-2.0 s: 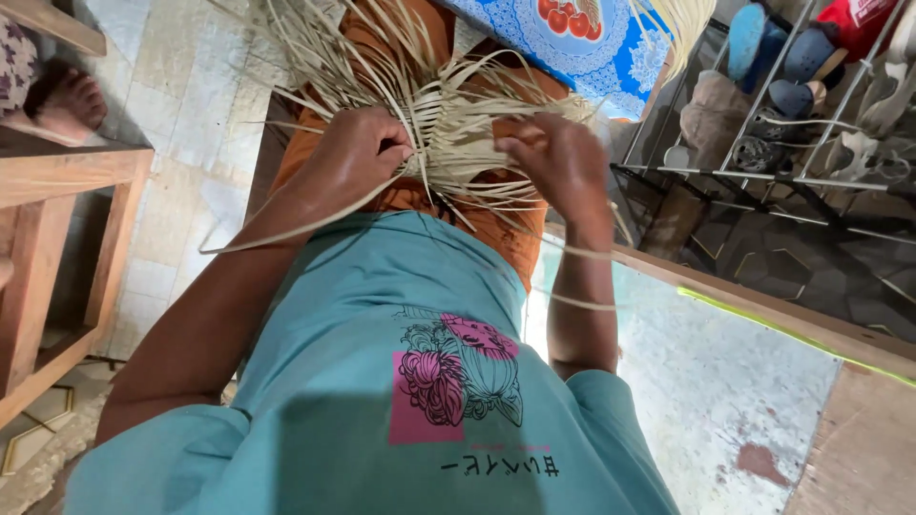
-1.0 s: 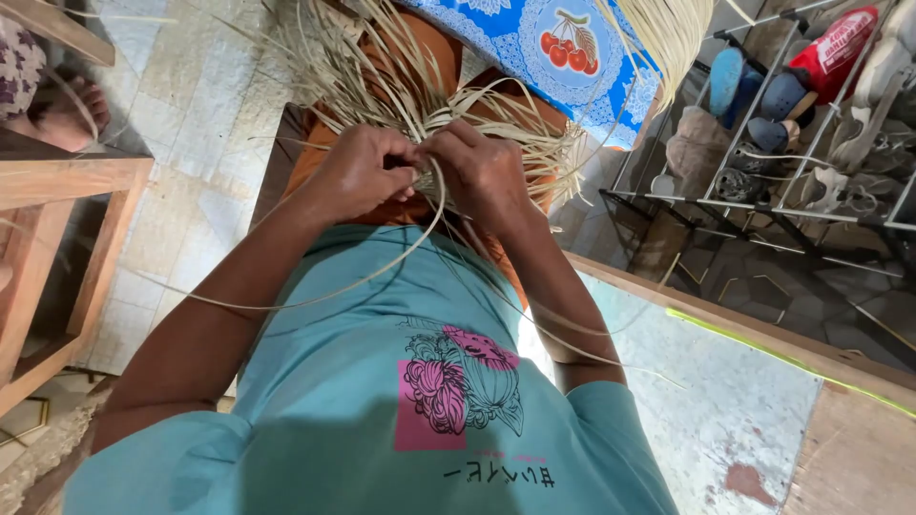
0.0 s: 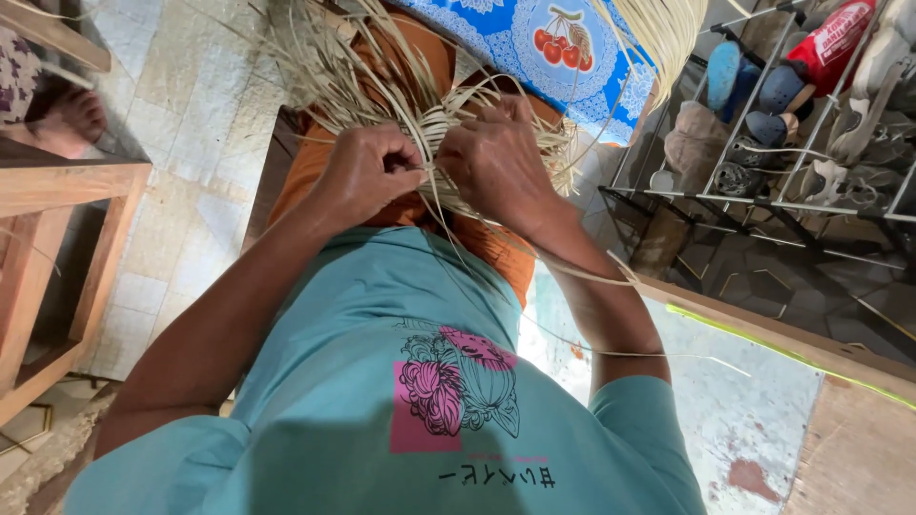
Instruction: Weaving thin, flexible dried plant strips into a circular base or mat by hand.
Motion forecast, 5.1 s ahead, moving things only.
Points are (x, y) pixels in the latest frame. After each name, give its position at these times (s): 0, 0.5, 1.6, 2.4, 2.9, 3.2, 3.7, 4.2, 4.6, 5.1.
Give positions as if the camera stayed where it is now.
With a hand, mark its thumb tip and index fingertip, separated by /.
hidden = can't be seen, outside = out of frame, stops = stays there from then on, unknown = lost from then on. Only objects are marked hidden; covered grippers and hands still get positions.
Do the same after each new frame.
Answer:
right hand: (446, 152)/(458, 165) (566, 144)/(556, 144) (427, 149)/(434, 144) (434, 180)/(428, 180) (430, 151)/(429, 149) (448, 132)/(446, 129) (431, 123)/(433, 134) (431, 208)/(432, 211) (447, 184)/(440, 182) (450, 152)/(449, 149)

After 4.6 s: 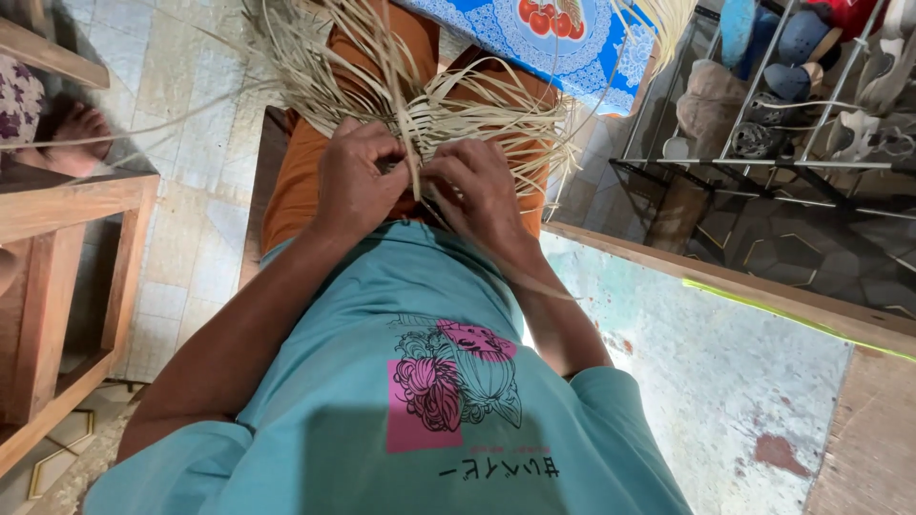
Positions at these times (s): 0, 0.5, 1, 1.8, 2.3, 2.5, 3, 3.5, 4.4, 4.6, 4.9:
woven straw piece with loose strips: (425, 132) (426, 131) (429, 130) (436, 131) (440, 132) (436, 130) (434, 130) (438, 128) (430, 121) (432, 120) (440, 120)
left hand: (407, 153)/(404, 165) (416, 153)/(405, 173) (408, 158)/(394, 176) (420, 158)/(398, 177) (406, 151)/(390, 177) (407, 150)/(398, 172) (424, 143)/(401, 172) (427, 140)/(401, 135) (431, 144)/(411, 112) (433, 130)/(415, 135) (416, 131)/(403, 159)
right hand: (431, 175)/(422, 174) (430, 141)/(428, 137) (468, 143)/(455, 156) (433, 144)/(459, 171) (429, 215)/(437, 216) (423, 219)/(433, 184) (479, 278)/(485, 274) (536, 227)/(525, 229) (434, 137)/(429, 137) (429, 130)/(438, 143) (368, 157)/(359, 155)

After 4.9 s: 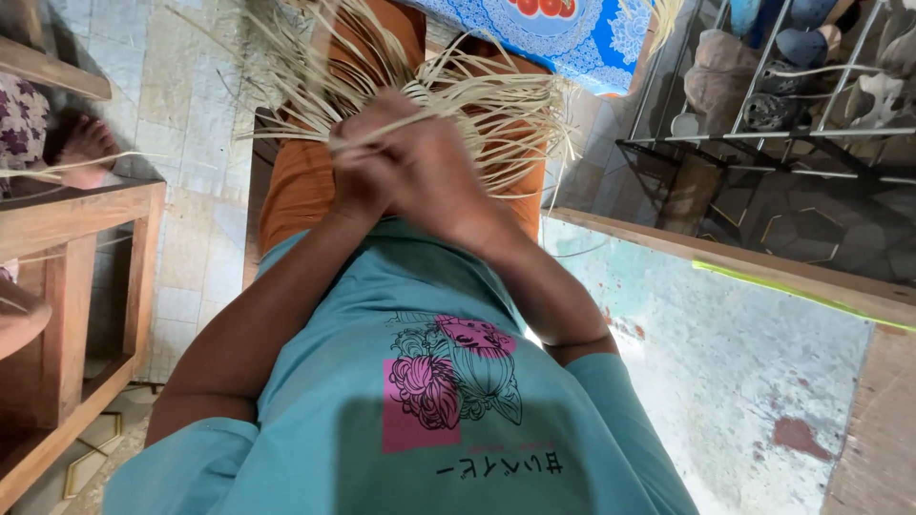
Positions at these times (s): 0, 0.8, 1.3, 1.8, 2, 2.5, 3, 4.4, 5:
woven straw piece with loose strips: (421, 112) (429, 126) (411, 117) (413, 125) (411, 125) (406, 127) (402, 129) (403, 125) (410, 116)
left hand: (402, 125)/(390, 154) (420, 141)/(407, 169) (309, 134)/(295, 109) (383, 146)/(376, 142) (391, 159)/(390, 154) (385, 155)/(377, 155) (375, 164)/(380, 163) (394, 157)/(405, 157) (399, 145)/(401, 147)
right hand: (344, 155)/(336, 153) (213, 258)/(207, 273) (430, 146)/(437, 173) (397, 185)/(412, 212) (390, 187)/(409, 218) (382, 160)/(391, 202) (381, 165)/(384, 207) (391, 162)/(390, 157) (409, 172)/(390, 185)

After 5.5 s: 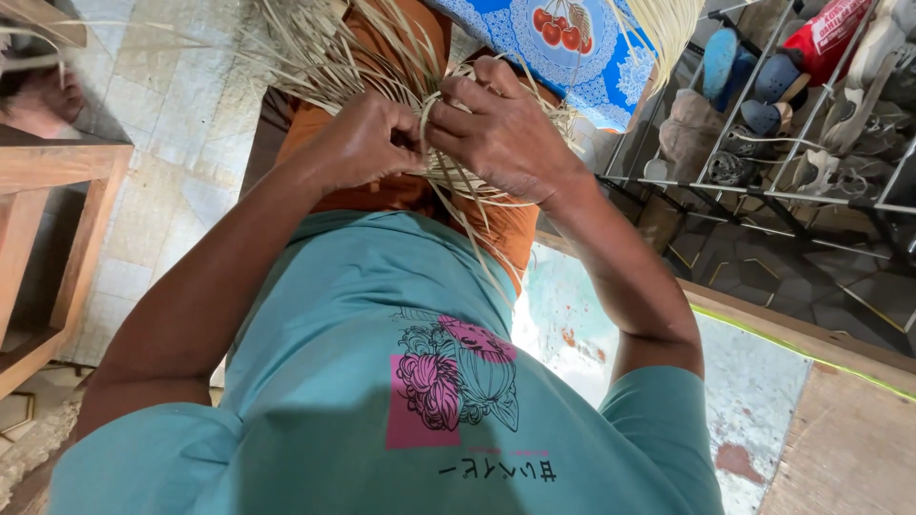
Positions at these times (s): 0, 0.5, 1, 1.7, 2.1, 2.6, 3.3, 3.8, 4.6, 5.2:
left hand: (429, 161)/(424, 157) (434, 151)/(432, 144) (424, 139)/(421, 151) (426, 145)/(415, 158) (419, 140)/(422, 146) (423, 142)/(425, 155) (425, 135)/(426, 157) (422, 134)/(424, 150) (427, 142)/(425, 153) (426, 150)/(412, 170)
right hand: (440, 114)/(443, 123) (457, 129)/(475, 150) (612, 103)/(609, 109) (422, 117)/(437, 126) (439, 148)/(451, 142) (438, 154)/(451, 148) (439, 209)/(442, 205) (448, 171)/(447, 163) (428, 96)/(422, 91) (417, 84)/(434, 101)

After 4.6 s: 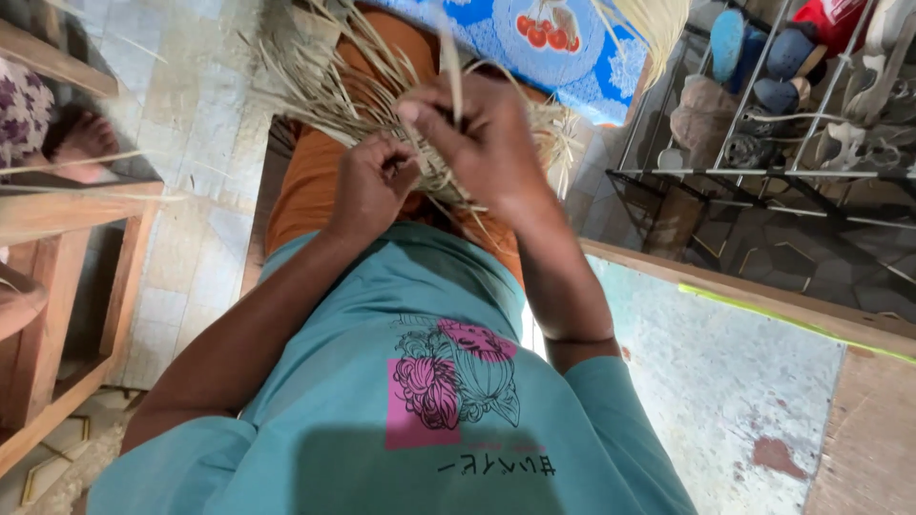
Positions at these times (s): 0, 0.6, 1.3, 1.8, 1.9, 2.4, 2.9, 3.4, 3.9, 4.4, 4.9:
left hand: (418, 156)/(417, 167) (419, 164)/(407, 185) (416, 151)/(413, 169) (423, 157)/(419, 172) (424, 157)/(417, 172) (420, 157)/(402, 178) (424, 161)/(401, 183) (404, 159)/(386, 172) (420, 151)/(415, 168) (421, 146)/(403, 182) (430, 154)/(407, 182)
right hand: (404, 113)/(399, 109) (399, 102)/(417, 116) (453, 181)/(470, 192) (438, 158)/(445, 170) (434, 139)/(436, 156) (447, 142)/(454, 142) (434, 114)/(451, 128) (450, 147)/(457, 160) (506, 233)/(523, 230) (664, 185)/(777, 162) (438, 167)/(433, 145)

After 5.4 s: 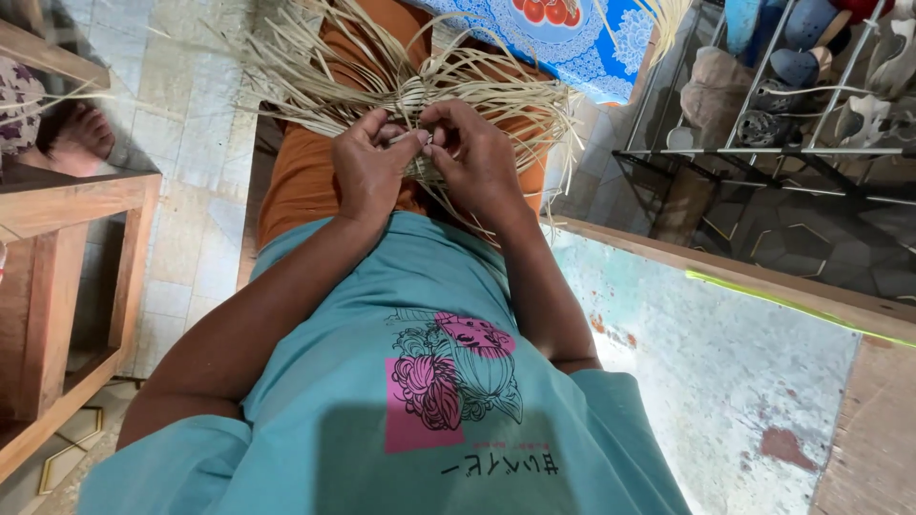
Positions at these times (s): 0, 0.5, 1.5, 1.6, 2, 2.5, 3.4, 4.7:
woven straw piece with loose strips: (418, 117) (423, 115) (430, 116) (427, 118) (428, 126) (426, 134) (439, 109) (440, 106)
left hand: (425, 132)/(390, 116) (425, 130)/(419, 127) (403, 121)/(399, 158) (400, 130)/(398, 155) (405, 139)/(400, 151) (262, 146)/(241, 190) (417, 121)/(413, 124) (416, 123)/(420, 128)
right hand: (427, 150)/(422, 116) (436, 141)/(431, 129) (257, 227)/(268, 238) (295, 216)/(304, 219) (455, 199)/(465, 115) (432, 191)/(468, 126) (458, 152)/(474, 77) (463, 152)/(442, 145)

